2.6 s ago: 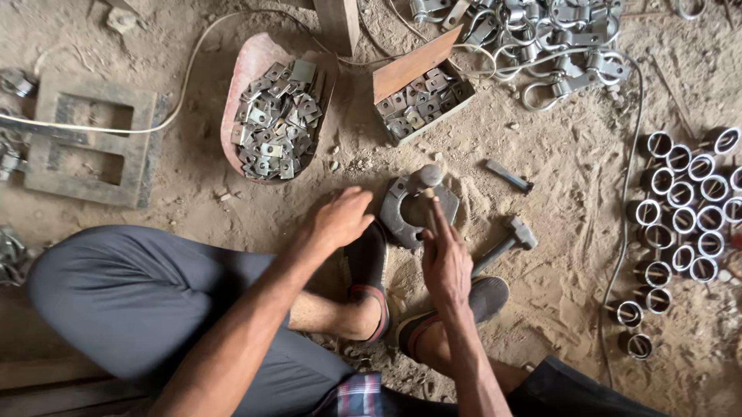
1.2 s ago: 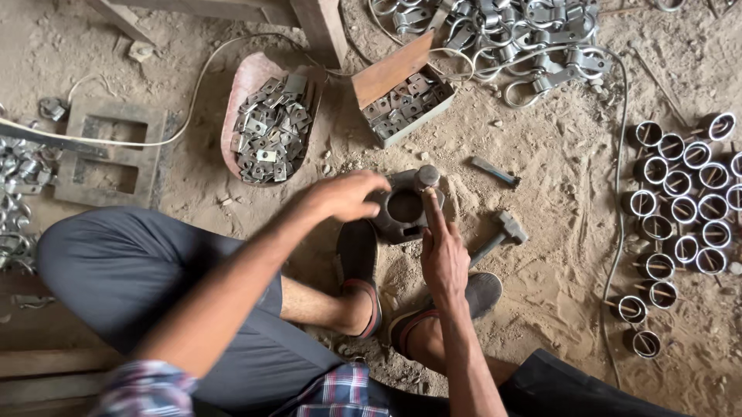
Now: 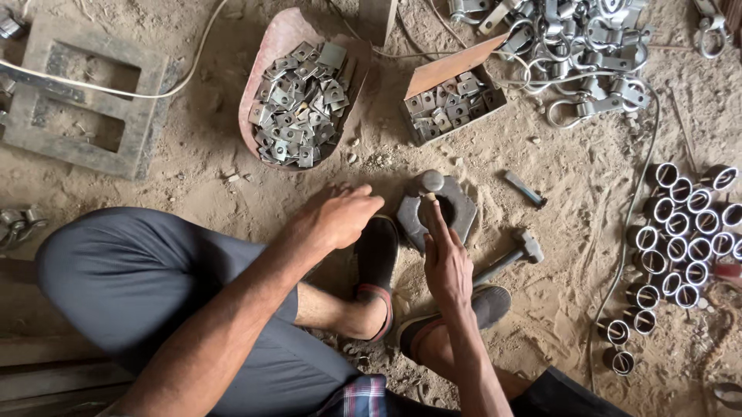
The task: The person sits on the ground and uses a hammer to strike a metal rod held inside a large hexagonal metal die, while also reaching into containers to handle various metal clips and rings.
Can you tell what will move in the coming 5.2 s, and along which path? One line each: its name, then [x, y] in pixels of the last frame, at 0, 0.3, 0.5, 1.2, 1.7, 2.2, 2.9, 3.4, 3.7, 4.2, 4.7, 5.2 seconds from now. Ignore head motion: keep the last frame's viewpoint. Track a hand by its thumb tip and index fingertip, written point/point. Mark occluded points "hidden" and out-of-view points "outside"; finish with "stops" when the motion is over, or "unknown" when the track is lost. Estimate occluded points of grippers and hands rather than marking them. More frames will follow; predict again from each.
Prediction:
wooden-handled hammer: [434, 199] [447, 195] [481, 203] [434, 197] [446, 219] [433, 231] [437, 219] [451, 227] [451, 223] [448, 222] [461, 216] [487, 227]
square metal plate with hole: hidden [417, 183] [417, 183] [412, 156] [409, 143] hidden hidden hidden hidden hidden hidden hidden
square metal plate with hole: hidden hidden hidden hidden hidden hidden hidden hidden hidden hidden [412, 158] [418, 181]
left hand: [351, 218]/[365, 210] [355, 214]/[376, 197] [357, 214]/[376, 200] [389, 190]/[399, 178] [412, 136]/[410, 136] [431, 93]/[430, 90] [412, 102]/[411, 103] [298, 56]/[303, 47] [291, 115]/[293, 94] [331, 135]/[328, 117] [416, 168]/[418, 151] [417, 199]/[433, 180]
right hand: [428, 236]/[440, 199] [435, 230]/[462, 199] [459, 233]/[487, 205] [432, 238]/[439, 198] [446, 256]/[464, 215] [435, 267]/[445, 227] [437, 263]/[447, 223] [444, 267]/[455, 229] [445, 260]/[459, 224] [440, 258]/[454, 220] [452, 257]/[470, 224] [473, 259]/[499, 229]

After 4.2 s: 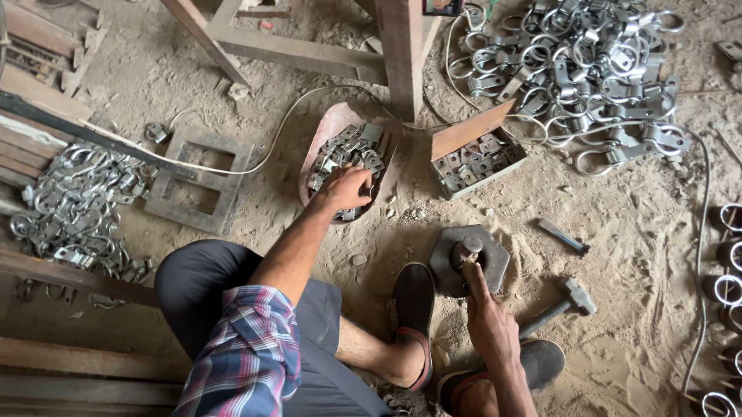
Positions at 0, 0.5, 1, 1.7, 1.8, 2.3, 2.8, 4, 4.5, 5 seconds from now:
wooden-handled hammer: [471, 262] [482, 256] [508, 264] [517, 237] [514, 232] [458, 233] [482, 214] [488, 248] [481, 268] [493, 267]
square metal plate with hole: hidden [436, 212] [445, 232] [447, 237] [447, 237] [447, 237] [447, 237] [447, 237] [447, 237] [438, 224]
left hand: [368, 200]/[365, 186] [438, 218]/[438, 204] [444, 246]/[456, 228] [395, 288]/[414, 280] [396, 297]/[411, 290] [397, 287]/[415, 278] [408, 294]/[409, 289] [398, 295]/[415, 280] [442, 251]/[442, 222] [437, 224]/[436, 215]
right hand: [468, 297]/[477, 260] [480, 295]/[493, 263] [499, 295]/[521, 265] [510, 277]/[526, 244] [502, 273]/[521, 243] [465, 268]/[466, 233] [477, 249]/[491, 220] [491, 286]/[504, 249] [496, 307]/[505, 272] [492, 304]/[513, 273]

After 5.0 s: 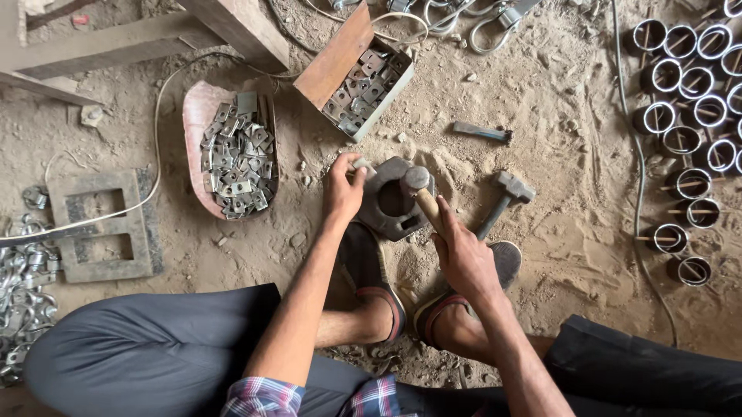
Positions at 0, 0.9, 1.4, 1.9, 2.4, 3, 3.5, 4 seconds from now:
wooden-handled hammer: [423, 197] [423, 196] [398, 173] [389, 180] [404, 168] [437, 205] stops
square metal plate with hole: [364, 167] [375, 180] [375, 180] [375, 180] [375, 180] [382, 177] hidden hidden
left hand: [362, 168]/[358, 158] [342, 173]/[356, 155] [307, 245]/[321, 212] [310, 230]/[320, 196] [338, 232]/[333, 205] [388, 182]/[376, 153] [399, 79]/[385, 63] [367, 164]/[352, 141]
right hand: [433, 235]/[445, 195] [436, 235]/[436, 196] [415, 218]/[404, 176] [407, 221]/[394, 181] [418, 219]/[416, 175] [442, 254]/[450, 204] [447, 253]/[457, 202] [444, 253]/[455, 201]

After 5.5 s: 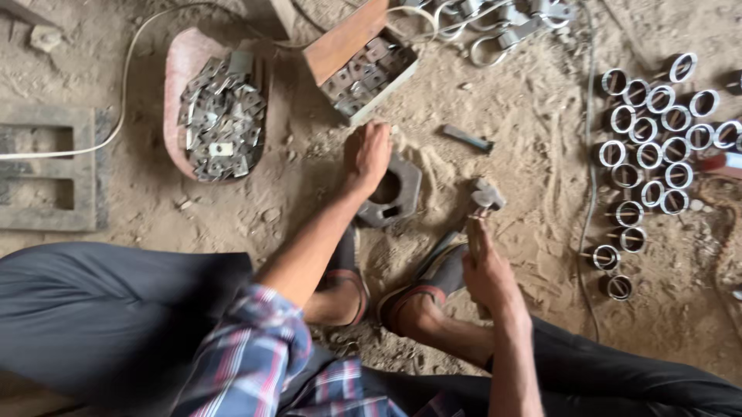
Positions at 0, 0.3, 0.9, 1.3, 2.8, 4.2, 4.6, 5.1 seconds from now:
wooden-handled hammer: [479, 218] [484, 219] [474, 218] [467, 204] [427, 172] [440, 175] [432, 171] [443, 169]
small metal clip: hidden hidden [400, 171] [419, 170] stops
left hand: [388, 139]/[387, 132] [378, 123]/[378, 127] [406, 173]/[403, 157] [350, 254]/[358, 218] [354, 244]/[353, 216] [358, 247]/[359, 224] [357, 250]/[357, 231] [362, 248]/[362, 219]
right hand: [466, 254]/[483, 215] [470, 257]/[487, 219] [472, 261]/[477, 222] [463, 244]/[475, 208] [420, 209]/[429, 174] [434, 210]/[451, 179] [425, 208]/[437, 173] [435, 207]/[448, 175]

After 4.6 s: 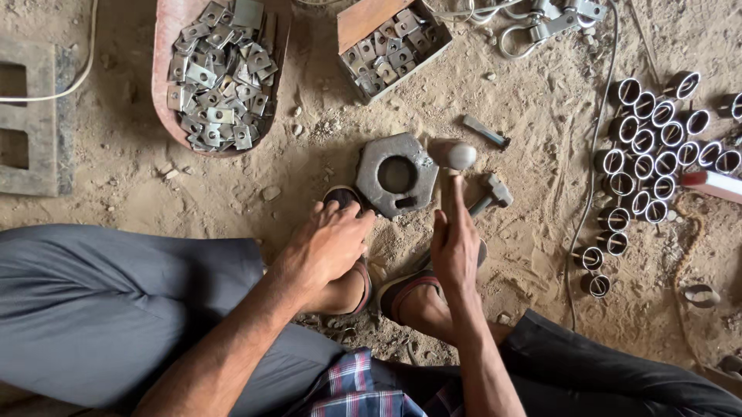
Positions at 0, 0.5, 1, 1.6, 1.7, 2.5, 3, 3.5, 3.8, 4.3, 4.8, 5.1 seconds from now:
wooden-handled hammer: [453, 174] [461, 172] [437, 176] [437, 165] [439, 165] [438, 177] [436, 185] [445, 170] [433, 161] stops
left hand: [362, 246]/[362, 225] [369, 245]/[370, 213] [365, 245]/[367, 217] [367, 245]/[369, 220] [367, 247]/[370, 220] [365, 246]/[371, 219] [372, 246]/[374, 212] [374, 246]/[377, 218] [371, 248]/[380, 219] [372, 250]/[377, 225] [372, 255]/[382, 222] [369, 251]/[377, 226]
right hand: [439, 210]/[460, 177] [446, 209]/[466, 178] [431, 212]/[445, 176] [429, 205]/[445, 167] [433, 204]/[445, 168] [428, 216]/[444, 177] [430, 224]/[443, 183] [439, 212]/[451, 172] [432, 205]/[439, 167] [430, 212]/[437, 168] [427, 208]/[441, 168] [427, 203]/[445, 163]

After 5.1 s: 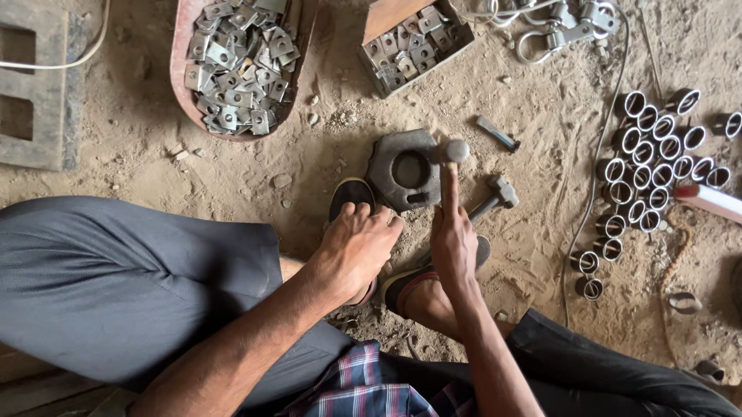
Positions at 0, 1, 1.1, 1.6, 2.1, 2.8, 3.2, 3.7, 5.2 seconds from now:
wooden-handled hammer: [450, 168] [448, 180] [443, 164] [451, 176] [473, 176] [448, 191] [439, 164] [439, 162] [445, 162]
right hand: [437, 206]/[459, 168] [436, 221]/[457, 183] [432, 202]/[451, 162] [446, 217]/[461, 179] [466, 217]/[471, 181] [443, 232]/[458, 194] [430, 206]/[448, 166] [433, 207]/[451, 169] [446, 203]/[456, 165]

